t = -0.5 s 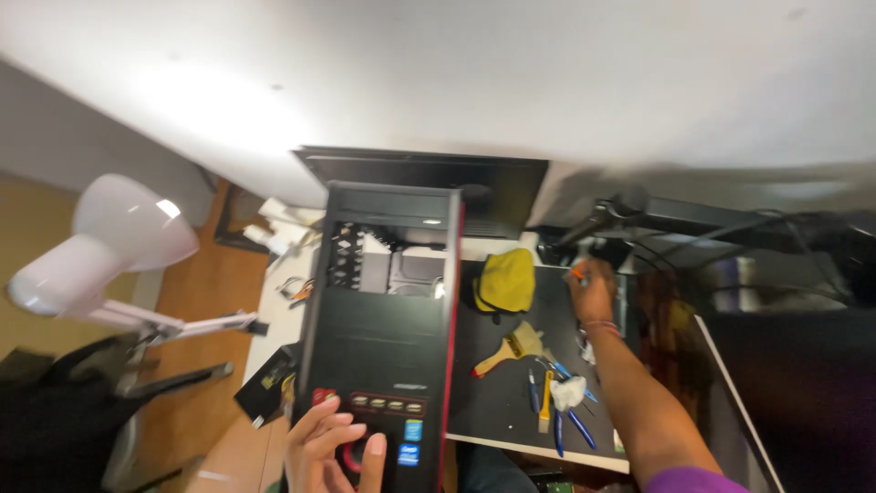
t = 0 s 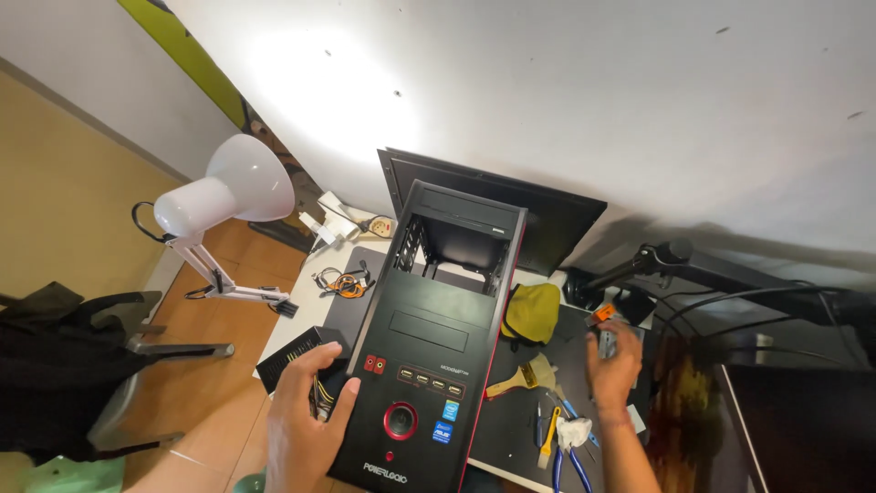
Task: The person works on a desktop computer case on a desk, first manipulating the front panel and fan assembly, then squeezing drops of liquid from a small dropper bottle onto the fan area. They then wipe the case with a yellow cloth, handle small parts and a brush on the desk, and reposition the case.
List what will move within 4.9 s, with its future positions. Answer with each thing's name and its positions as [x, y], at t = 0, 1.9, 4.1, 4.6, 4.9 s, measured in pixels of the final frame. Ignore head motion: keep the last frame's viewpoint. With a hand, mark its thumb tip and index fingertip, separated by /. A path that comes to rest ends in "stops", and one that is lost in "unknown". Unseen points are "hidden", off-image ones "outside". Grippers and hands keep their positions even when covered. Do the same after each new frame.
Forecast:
black and red computer case: [428, 336] [396, 276] [388, 320] stops
yellow cloth: [531, 312] outside [520, 447] [489, 423] [510, 428]
wide wooden paintbrush: [524, 378] [524, 378] [556, 401] [519, 376] [553, 392]
right hand: [589, 336]/[601, 327] outside [545, 409]/[560, 414] [505, 385]/[520, 385] [538, 396]/[551, 400]

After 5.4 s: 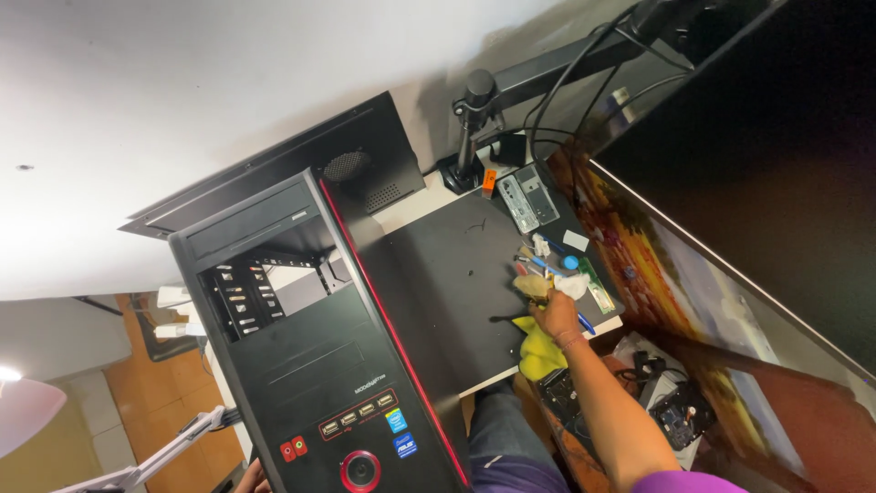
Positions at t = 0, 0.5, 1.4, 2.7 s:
black and red computer case: [322, 349] [324, 348] [331, 369] [331, 369]
yellow cloth: [538, 351] [518, 352] [333, 470] [190, 441]
wide wooden paintbrush: [535, 292] [503, 295] [414, 357] [202, 398]
left hand: [267, 451]/[283, 431] [272, 459]/[278, 437] outside [190, 454]/[163, 431]
right hand: [529, 308]/[543, 302] [500, 314]/[510, 303] [304, 399]/[311, 362] outside

